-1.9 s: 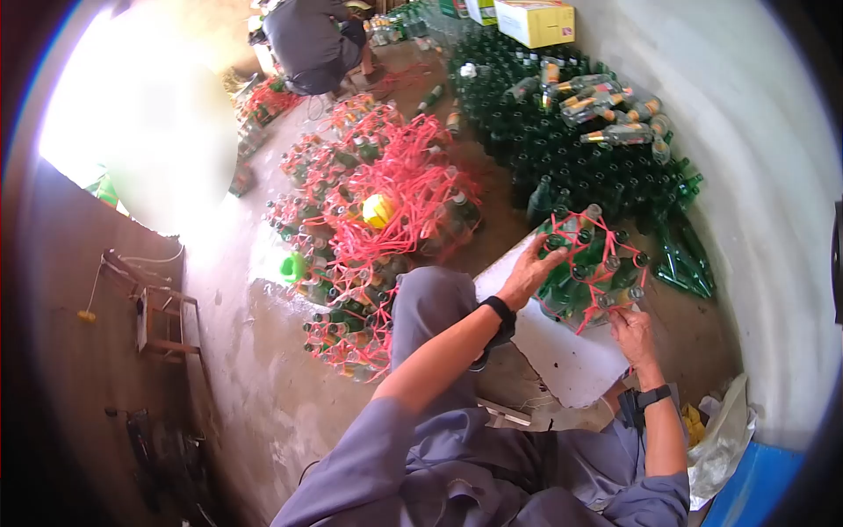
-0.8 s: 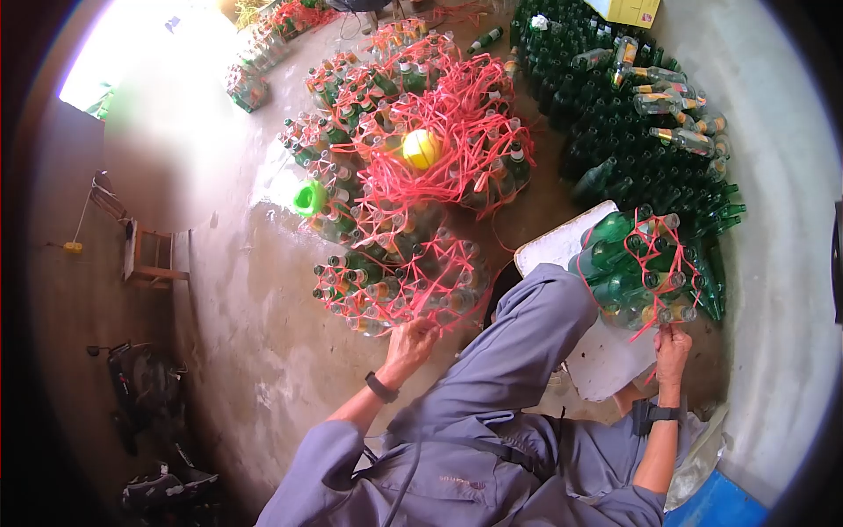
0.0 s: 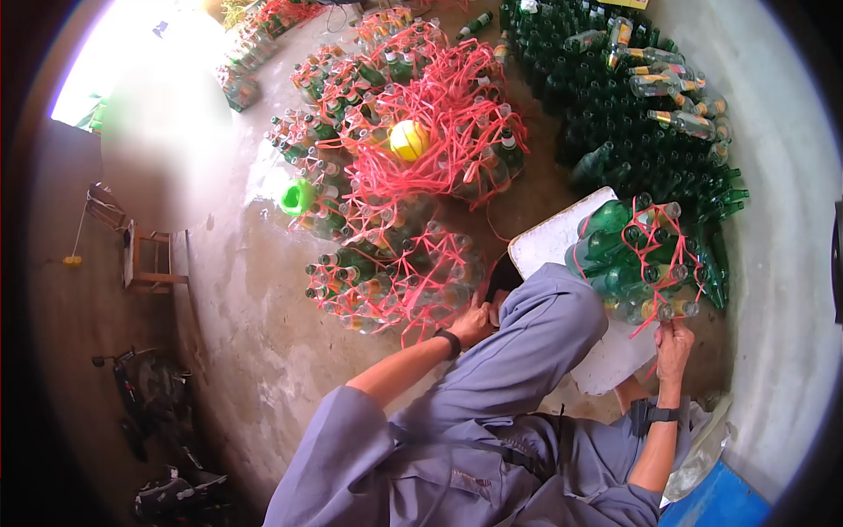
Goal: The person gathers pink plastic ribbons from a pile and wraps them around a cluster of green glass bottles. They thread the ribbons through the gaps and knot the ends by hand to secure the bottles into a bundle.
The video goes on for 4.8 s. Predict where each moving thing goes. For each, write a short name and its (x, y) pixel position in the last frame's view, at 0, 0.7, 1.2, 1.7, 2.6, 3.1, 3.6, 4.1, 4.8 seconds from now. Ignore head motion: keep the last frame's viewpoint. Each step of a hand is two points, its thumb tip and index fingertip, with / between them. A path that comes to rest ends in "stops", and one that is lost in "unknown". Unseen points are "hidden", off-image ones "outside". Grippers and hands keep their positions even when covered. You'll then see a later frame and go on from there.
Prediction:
pink plastic ribbon: hidden hidden (452, 286) (376, 224) (370, 250) (465, 243) (481, 290) (468, 319) (472, 317)
left hand: (494, 324)/(493, 315) (477, 341)/(478, 323) (419, 271)/(425, 273) (366, 228)/(380, 224) (416, 361)/(423, 296) (486, 323)/(505, 301) (460, 353)/(468, 337) (440, 346)/(442, 338) (404, 373)/(394, 354)

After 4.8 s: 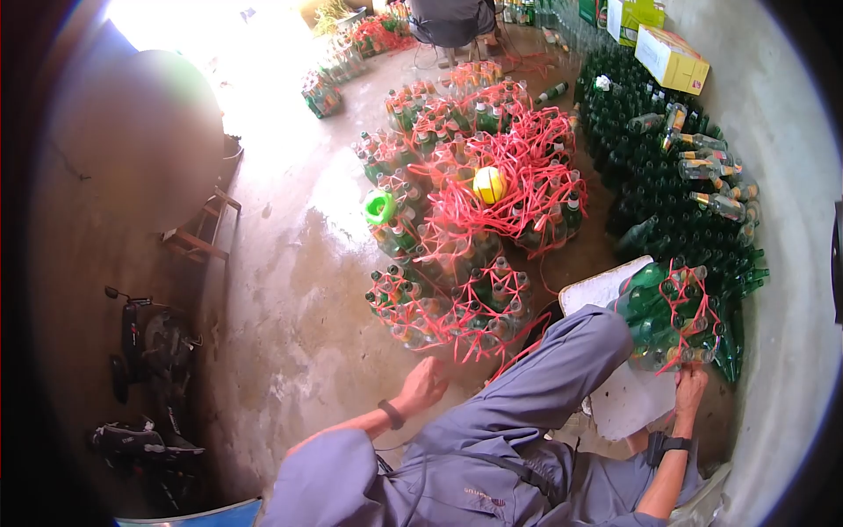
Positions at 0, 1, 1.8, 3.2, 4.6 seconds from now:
pink plastic ribbon: (522, 345) (523, 346) (505, 361) (456, 322) hidden
left hand: (448, 385)/(442, 366) (503, 362)/(504, 359) (496, 379)/(498, 383) (445, 286)/(458, 260) (573, 366)/(595, 347)

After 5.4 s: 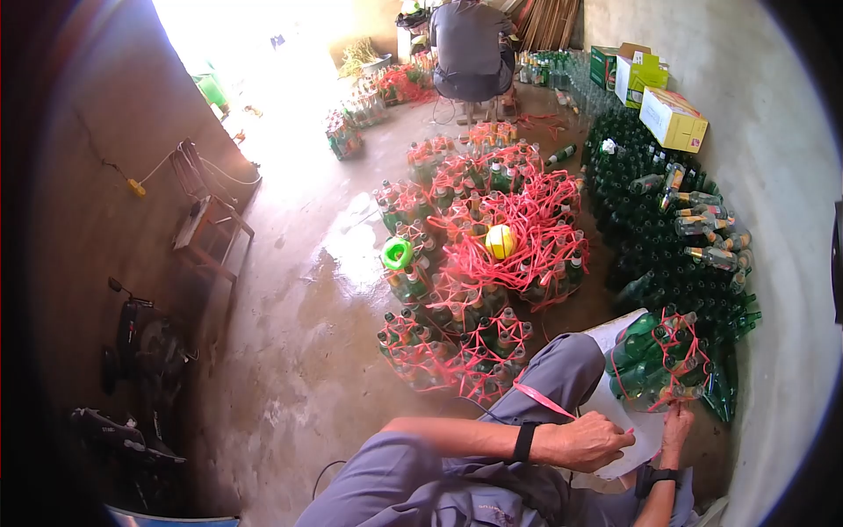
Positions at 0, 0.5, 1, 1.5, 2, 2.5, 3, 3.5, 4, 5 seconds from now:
pink plastic ribbon: (543, 398) (526, 381) (568, 384) (611, 386) (617, 390) (620, 390) (621, 390) (623, 379) hidden hidden
left hand: (614, 456)/(624, 439) (604, 407)/(606, 395) (608, 401)/(616, 396) (606, 375)/(610, 366) (607, 375)/(605, 367) (617, 372)/(612, 364) (619, 370)/(615, 362) (620, 351)/(622, 355) (621, 354)/(622, 351) (627, 353)/(630, 354)

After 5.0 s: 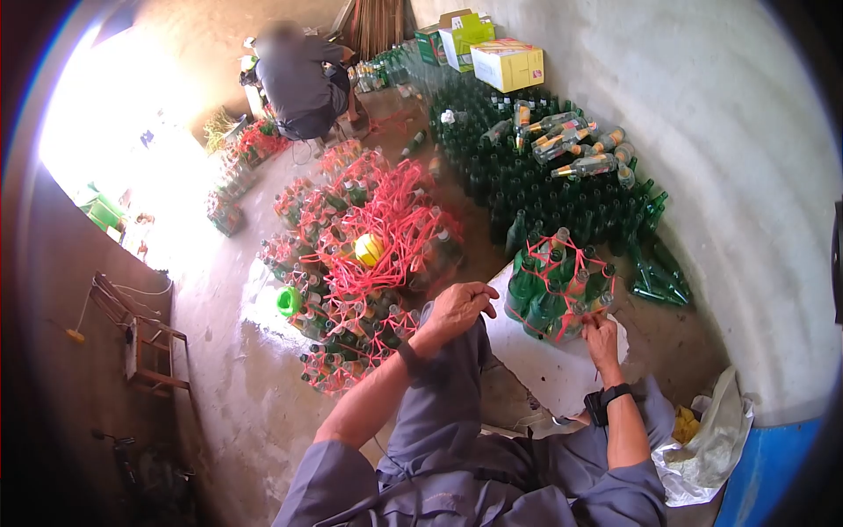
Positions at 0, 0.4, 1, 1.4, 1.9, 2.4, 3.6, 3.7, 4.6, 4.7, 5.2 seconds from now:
pink plastic ribbon: hidden hidden hidden (502, 312) (503, 311) (499, 310) (389, 317) (376, 319) (402, 408) (399, 409) hidden
left hand: (484, 300)/(493, 299) (496, 300)/(501, 300) (502, 300)/(505, 302) (500, 298)/(504, 301) (503, 296)/(505, 297) (499, 296)/(502, 296) (354, 280)/(356, 259) (335, 284)/(334, 264) (381, 411)/(388, 410) (375, 415)/(381, 414) (395, 427)/(397, 419)

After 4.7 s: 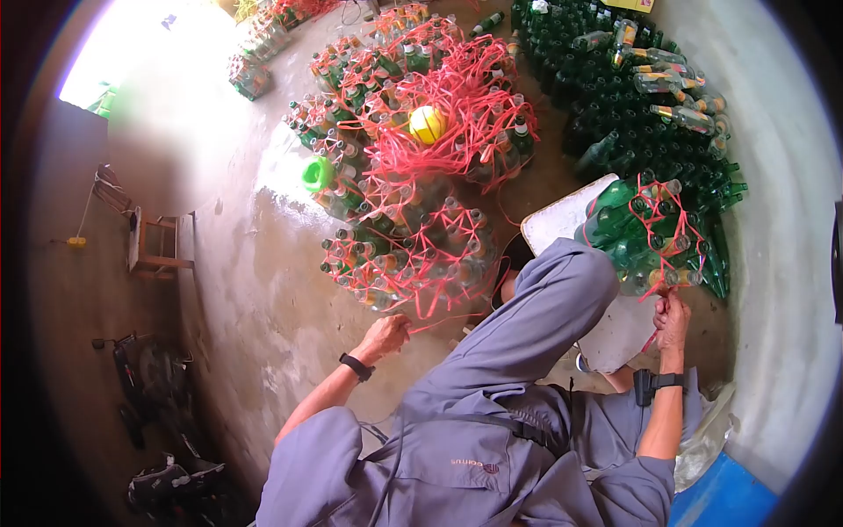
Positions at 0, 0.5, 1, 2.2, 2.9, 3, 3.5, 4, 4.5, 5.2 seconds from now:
pink plastic ribbon: hidden hidden hidden (391, 44) (314, 3) (333, 31) (427, 79) hidden hidden hidden
left hand: (406, 329)/(412, 327) (428, 347)/(430, 336) (415, 189)/(415, 184) (353, 41)/(357, 46) (284, 18)/(288, 19) (302, 36)/(305, 38) (433, 103)/(433, 101) (424, 125)/(418, 122) (426, 135)/(423, 131) (415, 108)/(409, 101)

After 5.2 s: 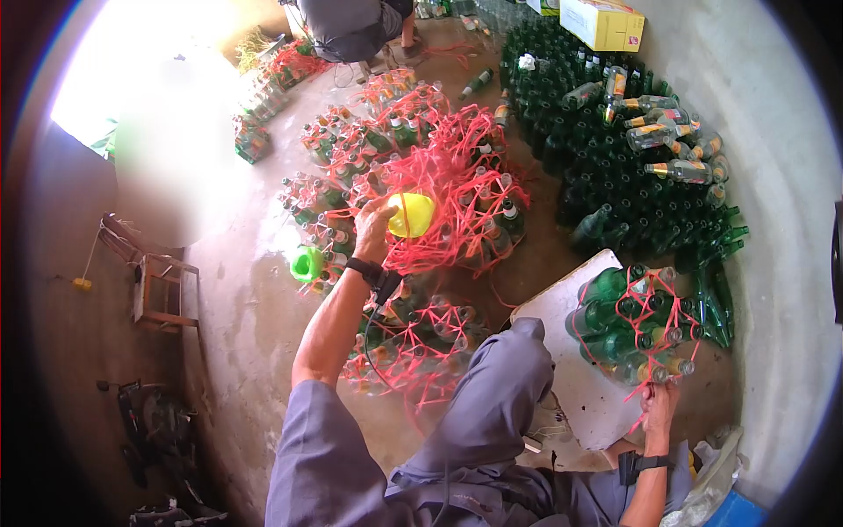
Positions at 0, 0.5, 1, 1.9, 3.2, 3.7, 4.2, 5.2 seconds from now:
yellow plastic funnel: (410, 215) (396, 257) (314, 270) (320, 333) (339, 346) (342, 345) (329, 355) (342, 374)
left hand: (395, 206)/(390, 197) (411, 243)/(403, 223) (307, 257)/(304, 244) (327, 337)/(312, 317) (349, 355)/(339, 333) (354, 356)/(346, 332) (343, 361)/(330, 344) (381, 357)/(370, 339)

